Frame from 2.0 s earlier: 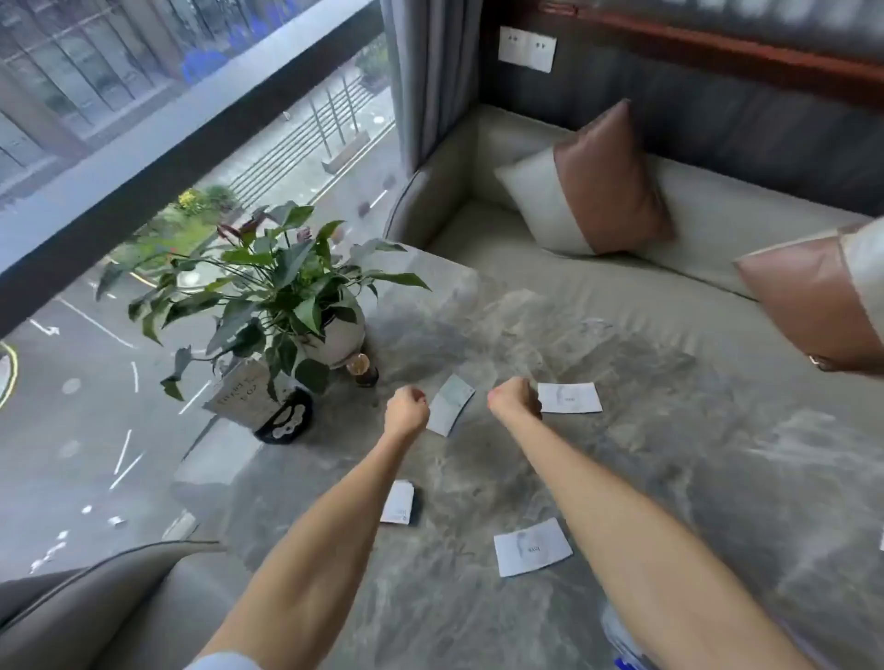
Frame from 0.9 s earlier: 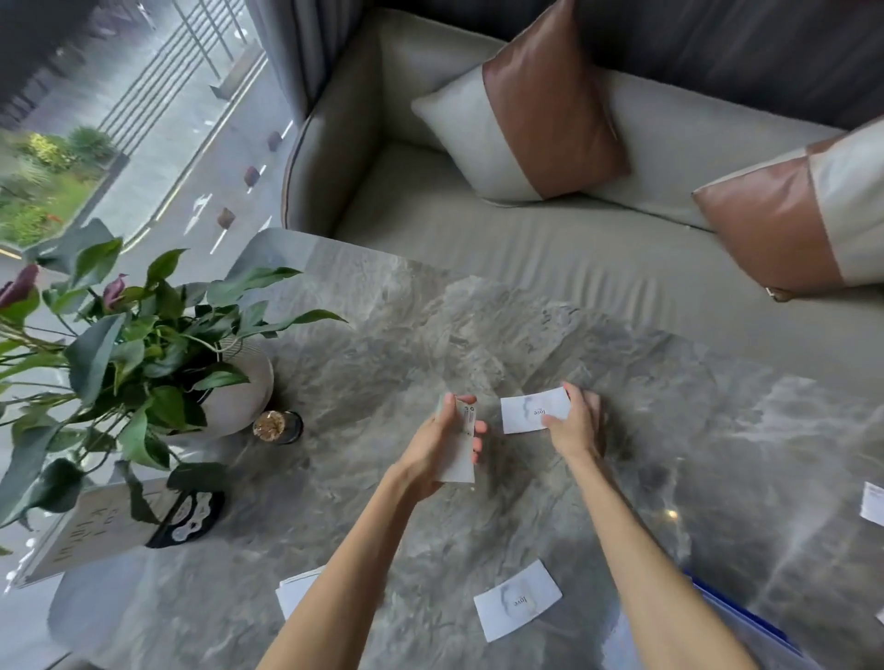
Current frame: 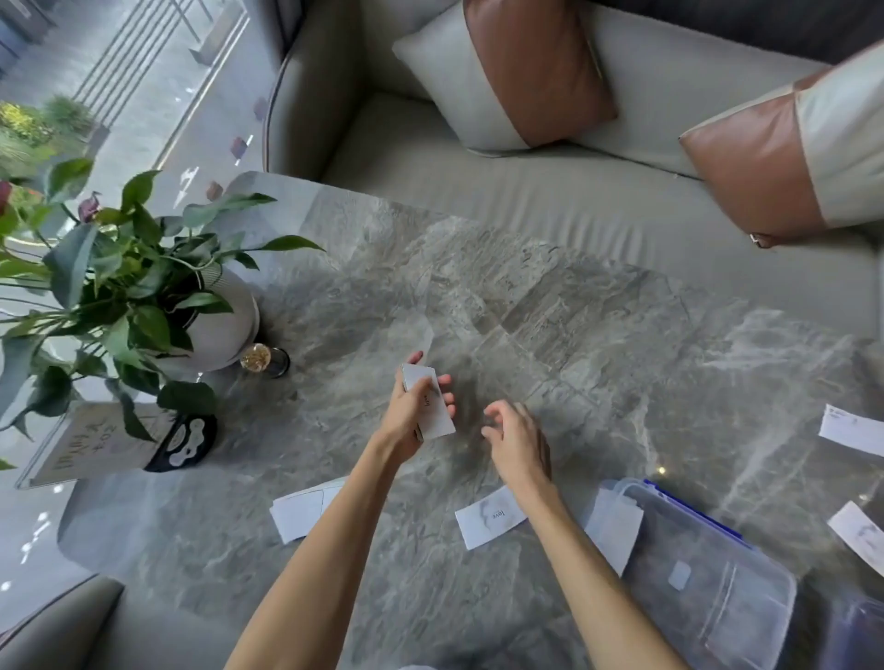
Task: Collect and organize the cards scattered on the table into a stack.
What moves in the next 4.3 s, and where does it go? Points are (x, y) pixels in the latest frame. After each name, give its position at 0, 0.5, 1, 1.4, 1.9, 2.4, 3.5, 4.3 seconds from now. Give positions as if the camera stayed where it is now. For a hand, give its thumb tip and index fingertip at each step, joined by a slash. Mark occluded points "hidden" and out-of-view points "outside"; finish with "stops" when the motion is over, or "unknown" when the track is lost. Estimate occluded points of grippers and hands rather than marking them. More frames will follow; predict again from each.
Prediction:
white card bunch: (427, 403) (422, 450) (668, 468) (832, 471) (816, 445) (829, 478) (371, 531) (482, 457)
white card: (492, 515) (492, 484) (651, 442) hidden hidden hidden hidden hidden
white card: (854, 431) (854, 431) (854, 431) (829, 426) (817, 433) hidden hidden hidden
left hand: (435, 386)/(431, 360) (430, 410)/(428, 414) (665, 436)/(662, 430) (841, 453)/(836, 426) (830, 413)/(810, 414) (840, 454)/(825, 437) (382, 493)/(364, 469) (461, 460)/(464, 435)
right hand: (484, 428)/(485, 415) (508, 491)/(515, 484) (662, 473)/(680, 478) outside (878, 436)/(882, 430) (876, 527)/(872, 509) (394, 563)/(381, 536) (500, 461)/(511, 435)

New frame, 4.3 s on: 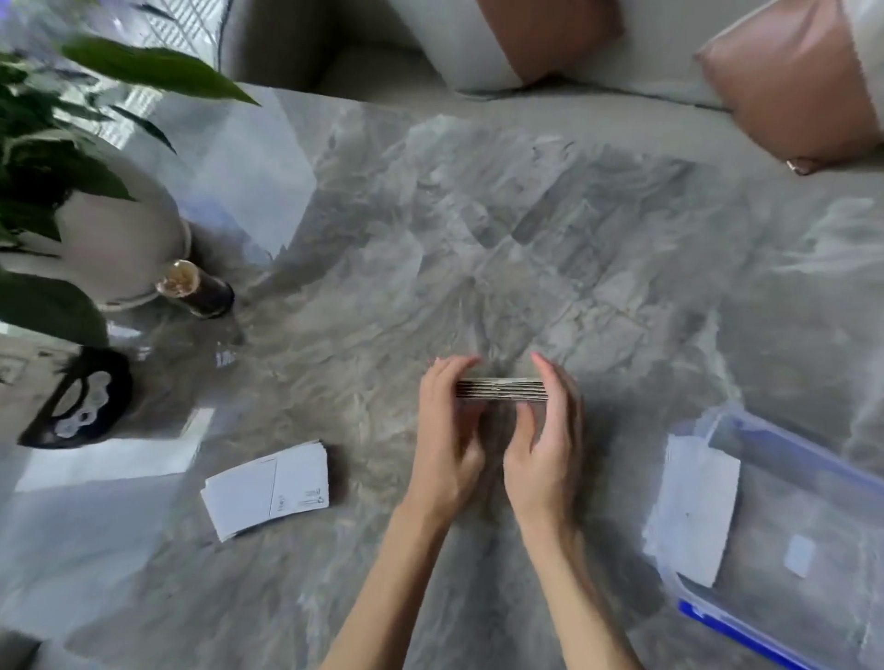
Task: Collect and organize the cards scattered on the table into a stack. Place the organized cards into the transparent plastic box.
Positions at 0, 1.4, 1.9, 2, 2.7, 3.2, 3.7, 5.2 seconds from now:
stack of white cards: (267, 490) (261, 485) (389, 318) (412, 318) (415, 347) (417, 330) (420, 341) outside
left hand: (471, 401)/(473, 361) (267, 482)/(236, 476) (377, 345)/(345, 306) (393, 352)/(379, 312) (361, 323)/(381, 319) (363, 306)/(373, 275) (366, 316)/(391, 317) outside
right hand: (527, 399)/(539, 359) (303, 509)/(219, 446) (440, 270)/(451, 236) (450, 280)/(456, 253) (458, 315)/(451, 303) (468, 303)/(465, 273) (478, 322)/(459, 309) outside

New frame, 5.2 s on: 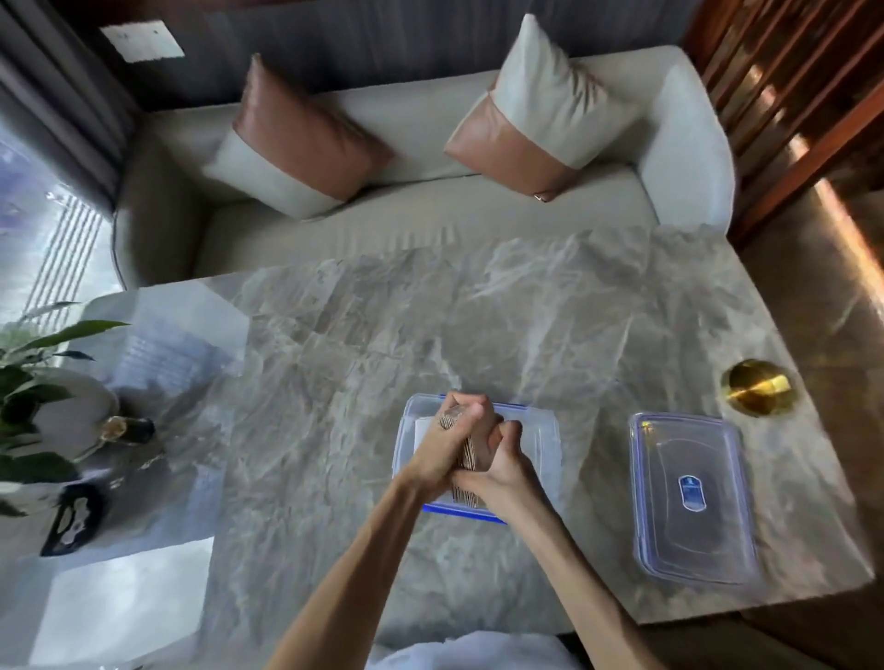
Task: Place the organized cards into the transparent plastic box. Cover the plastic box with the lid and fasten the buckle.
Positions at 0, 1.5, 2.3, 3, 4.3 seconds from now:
stack of white cards: (470, 449) (486, 444) (485, 444) (485, 458) (485, 458)
clear lid with blue trim: (692, 495) (692, 495) (692, 495) (692, 495) (537, 363)
left hand: (481, 407)/(478, 409) (403, 449)/(412, 433) (402, 449)/(413, 434) (537, 377)/(543, 360) (446, 372)/(440, 361)
right hand: (447, 473)/(489, 439) (472, 471)/(492, 448) (470, 466)/(492, 446) (621, 379)/(615, 390) (518, 416)/(526, 413)

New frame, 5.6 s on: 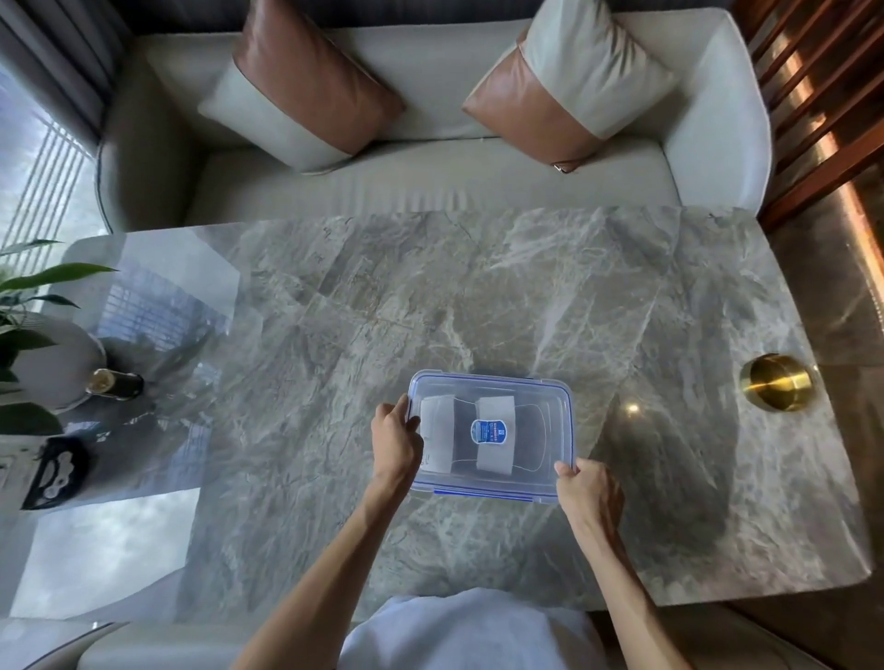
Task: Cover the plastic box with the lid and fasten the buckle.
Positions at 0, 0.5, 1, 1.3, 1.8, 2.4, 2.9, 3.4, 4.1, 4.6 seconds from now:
stack of white cards: (495, 434) (489, 392) (480, 347) (461, 354) (462, 350) (462, 350) (462, 350) (440, 367) (439, 310) (438, 293)
transparent plastic box: (490, 441) (481, 393) (472, 358) (463, 369) (467, 372) (466, 371) (468, 367) (467, 370) (466, 305) (464, 290)
clear lid with blue trim: (489, 432) (481, 385) (473, 350) (465, 361) (466, 365) (465, 364) (466, 360) (467, 363) (465, 299) (463, 282)
left hand: (399, 431)/(413, 419) (412, 369)/(389, 352) (428, 390)/(428, 390) (479, 434)/(467, 435) (433, 353)/(434, 361) (431, 351)/(410, 355) (434, 349)/(412, 350) (463, 397)/(452, 405) (411, 324)/(395, 325) (436, 359)/(424, 316)
right hand: (563, 463)/(567, 480) (538, 407)/(553, 369) (523, 319)/(531, 298) (467, 302)/(447, 288) (498, 361)/(537, 356) (500, 355)/(528, 362) (507, 354)/(520, 362) (470, 320)/(474, 308) (520, 309)/(525, 296) (499, 338)/(508, 310)

